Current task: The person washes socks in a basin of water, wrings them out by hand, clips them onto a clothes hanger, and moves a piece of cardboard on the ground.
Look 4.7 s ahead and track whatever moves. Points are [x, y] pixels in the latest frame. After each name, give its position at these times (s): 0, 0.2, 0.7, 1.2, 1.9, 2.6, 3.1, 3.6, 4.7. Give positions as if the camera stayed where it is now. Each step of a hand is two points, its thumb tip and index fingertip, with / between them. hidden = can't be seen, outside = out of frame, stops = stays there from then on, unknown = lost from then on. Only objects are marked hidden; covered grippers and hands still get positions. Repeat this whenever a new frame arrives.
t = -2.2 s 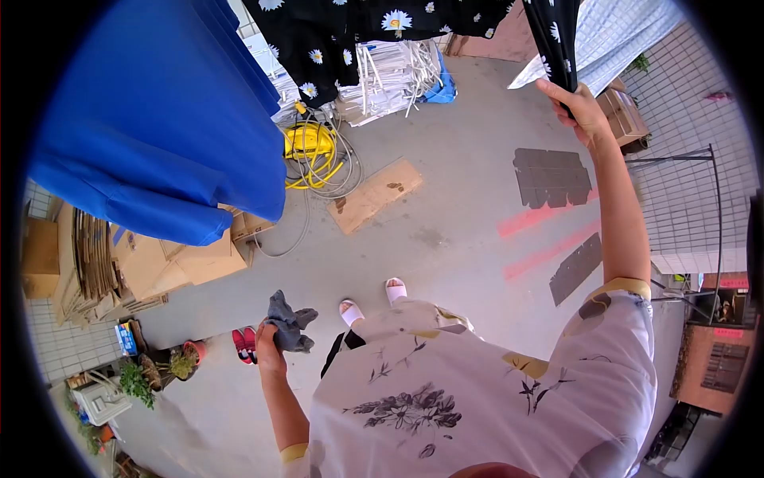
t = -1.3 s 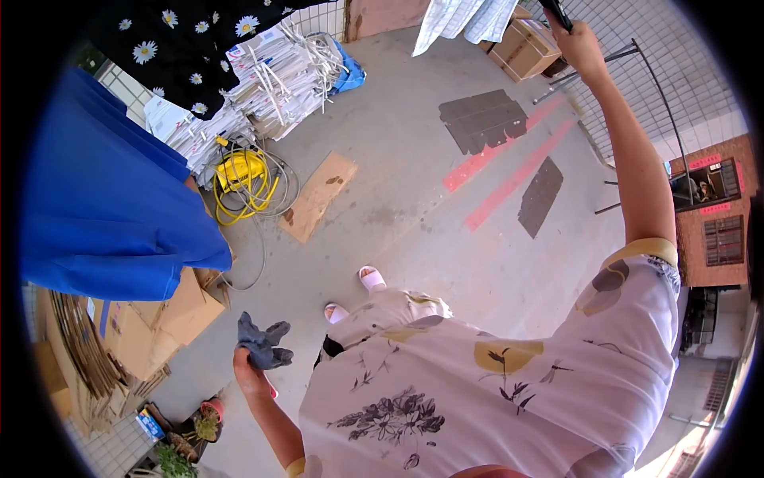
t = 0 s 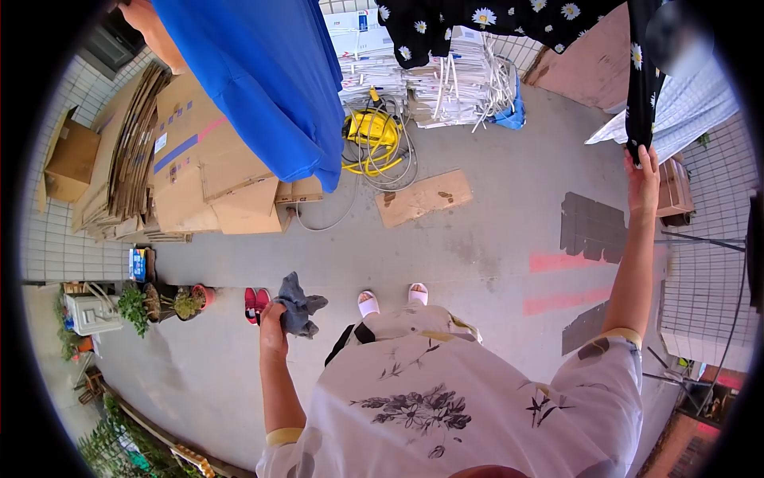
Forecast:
black daisy-print trousers: [531, 22] [523, 15] outside outside [607, 79] [624, 120] [581, 97] [567, 72] [594, 98]
left hand: [281, 304]/[285, 299] [281, 307]/[287, 301] [282, 318]/[287, 310] [280, 319]/[289, 309] [288, 302]/[298, 293] [284, 304]/[298, 287] [278, 310]/[288, 297] [277, 311]/[287, 298] [280, 308]/[291, 291]
right hand: [643, 147]/[642, 139] [594, 139]/[581, 135] [471, 20]/[452, 17] [416, 6]/[386, 17] [588, 90]/[601, 90] [612, 134]/[604, 145] [570, 142]/[572, 148] [564, 137]/[556, 148] [623, 106]/[622, 142]

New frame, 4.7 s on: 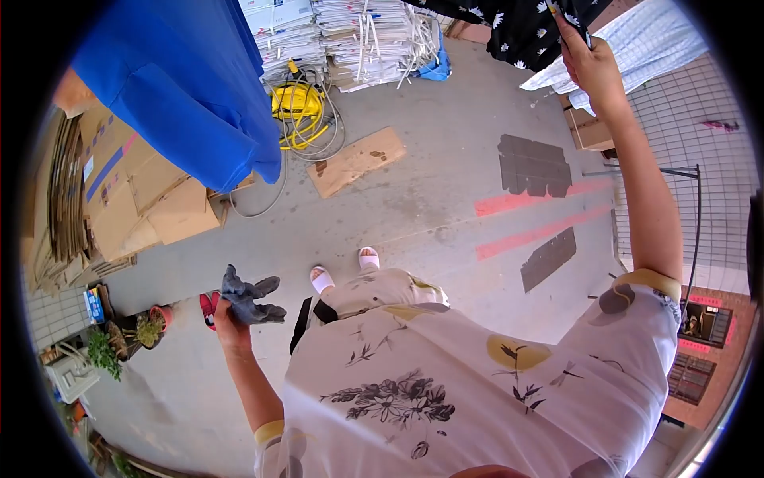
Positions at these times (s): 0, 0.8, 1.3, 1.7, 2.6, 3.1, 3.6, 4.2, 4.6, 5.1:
black daisy-print trousers: [525, 26] [565, 4] hidden hidden hidden hidden hidden hidden hidden hidden
gray sock: hidden hidden hidden hidden [135, 215] [89, 200] [80, 134] [48, 165] [46, 180] [46, 187]
gray sock: [248, 299] [254, 302] [255, 296] [270, 264] [111, 272] [83, 227] [68, 169] hidden [46, 175] [46, 186]
left hand: [228, 298]/[235, 277] [230, 301]/[235, 285] [234, 303]/[241, 294] [253, 273]/[257, 252] [90, 259]/[108, 223] [76, 196]/[86, 186] [73, 142]/[78, 137] unknown
right hand: [559, 20]/[563, 54] [562, 29]/[544, 4] [569, 54]/[545, 29] [350, 218]/[348, 218] [127, 201]/[127, 185] [92, 185]/[84, 169] [89, 128]/[82, 117] unknown

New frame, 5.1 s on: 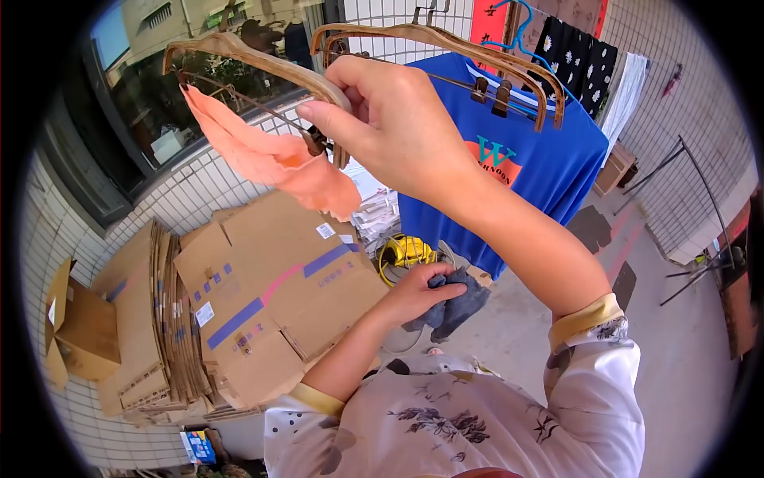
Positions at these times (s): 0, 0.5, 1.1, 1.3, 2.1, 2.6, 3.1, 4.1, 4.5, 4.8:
gray sock: [460, 305] [486, 242] [460, 171] [446, 154] [438, 181] [430, 183] [449, 185] [428, 126] stops
gray sock: [430, 308] [440, 253] [421, 192] [414, 177] [405, 192] [397, 202] [410, 203] [360, 156] [342, 157] [328, 175]
wooden hanger with peach underwear: [269, 149] [208, 206] stops
wooden clip hanger: [430, 42] [430, 42] [417, 42] [418, 43] [428, 50] [433, 47] [442, 47] [435, 44] [401, 39] [394, 56]
left hand: [464, 289]/[458, 287] [481, 225]/[479, 224] [454, 140]/[454, 133] [442, 116]/[441, 102] [455, 146]/[453, 140] [433, 134]/[442, 128] [442, 137]/[452, 127] [345, 68]/[361, 73] [340, 72]/[349, 69] [326, 97]/[342, 106]
right hand: [314, 117]/[346, 112] [423, 41]/[449, 13] [494, 81]/[486, 65] [486, 84]/[484, 68] [467, 117]/[489, 105] [470, 100]/[496, 116] [487, 102]/[509, 115] [501, 98]/[519, 107] [383, 28]/[396, 3] [332, 66]/[348, 64]

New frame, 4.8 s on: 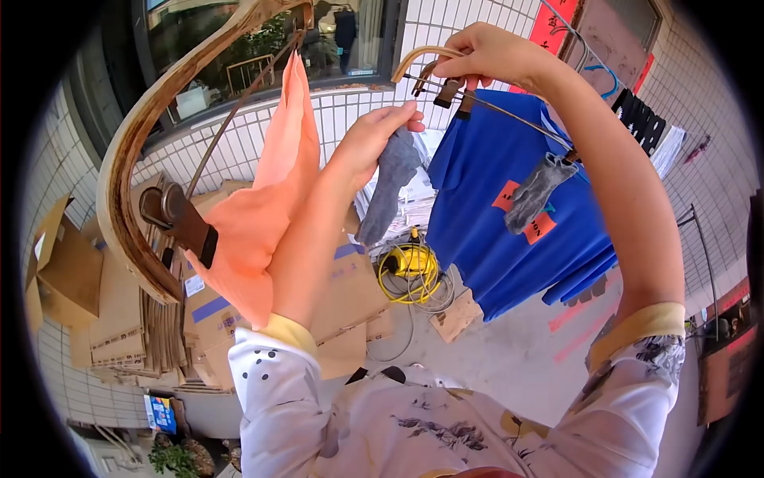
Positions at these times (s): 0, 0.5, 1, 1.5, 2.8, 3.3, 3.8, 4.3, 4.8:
gray sock: [389, 185] [405, 157] [410, 173] [422, 164] [434, 166] [434, 186] [441, 178] [452, 173] [432, 159]
wooden clip hanger: [489, 84] [498, 102] [494, 94] [498, 96] [495, 93] [501, 93] [497, 92] [491, 86] hidden
left hand: [411, 102]/[420, 116] [417, 103]/[432, 94] [441, 109]/[438, 82] [447, 106]/[442, 77] [439, 122]/[441, 114] [445, 150]/[447, 135] [448, 141]/[445, 126] [455, 133]/[450, 118] [433, 136]/[430, 122]
right hand: [432, 74]/[444, 76] [473, 122]/[478, 108] [463, 114]/[458, 102] [467, 119]/[462, 107] [467, 108]/[472, 103] [462, 103]/[476, 99] [456, 100]/[468, 96] [452, 91]/[463, 91] [474, 85]/[482, 51]

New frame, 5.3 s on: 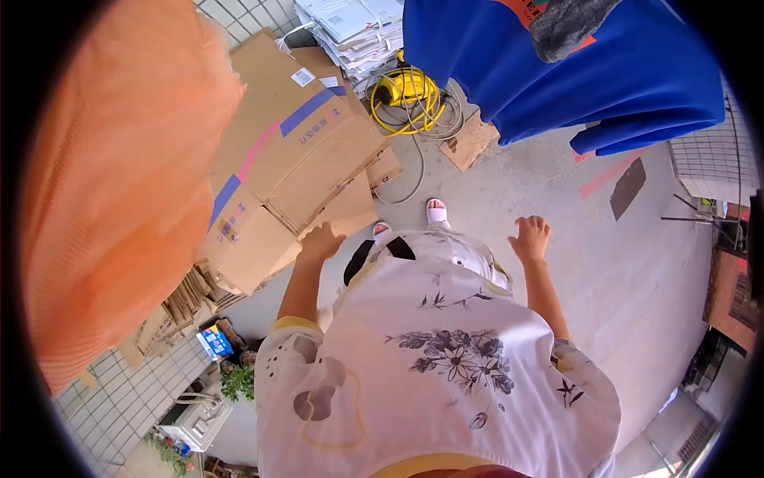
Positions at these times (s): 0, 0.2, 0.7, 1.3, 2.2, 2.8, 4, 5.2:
stained flat cardboard piece: [469, 141] [469, 141] [469, 141] [469, 141] [469, 141] [469, 141] [469, 141] [472, 126]
left hand: [330, 248]/[327, 237] [345, 296]/[339, 296] [390, 236]/[389, 239] [402, 255]/[399, 258] [463, 305]/[456, 305] [483, 260]/[477, 261] [455, 154]/[450, 150] [448, 146]/[445, 141]
right hand: [516, 231]/[512, 220] [513, 298]/[512, 295] [547, 197]/[544, 198] [530, 302]/[529, 304] [555, 329]/[553, 330] [571, 246]/[567, 247] [492, 169]/[488, 170] [476, 161]/[474, 159]

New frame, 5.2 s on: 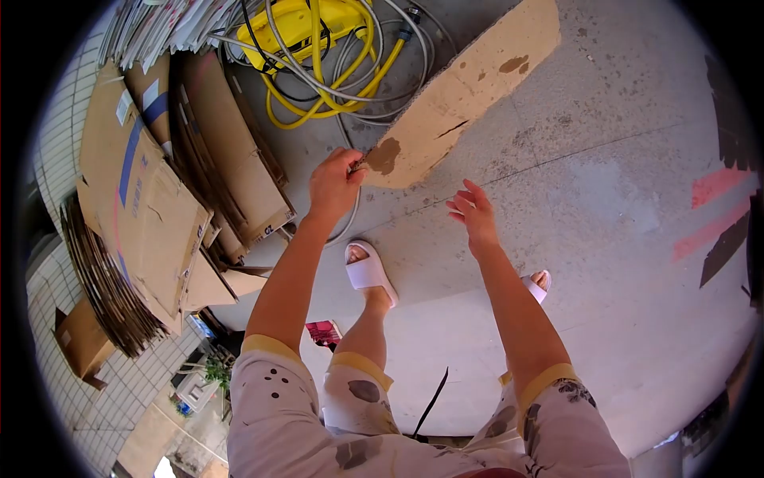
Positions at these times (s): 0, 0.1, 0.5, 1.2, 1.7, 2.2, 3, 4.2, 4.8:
stained flat cardboard piece: [460, 98] [429, 84] [409, 93] [399, 90] [393, 96] [386, 98] [386, 98] hidden hidden
left hand: [365, 171]/[359, 159] [334, 157]/[327, 147] [313, 152]/[304, 146] [291, 150]/[281, 144] [286, 167]/[271, 150] [339, 414]/[335, 414] [383, 440]/[379, 437] [525, 474]/[527, 467] [570, 469]/[573, 463]
right hand: [460, 199]/[464, 186] [456, 200]/[458, 188] [505, 255]/[501, 251] [522, 266]/[515, 264] [529, 278]/[523, 274] [571, 374]/[569, 370] [567, 473]/[565, 470] outside outside/[478, 477]

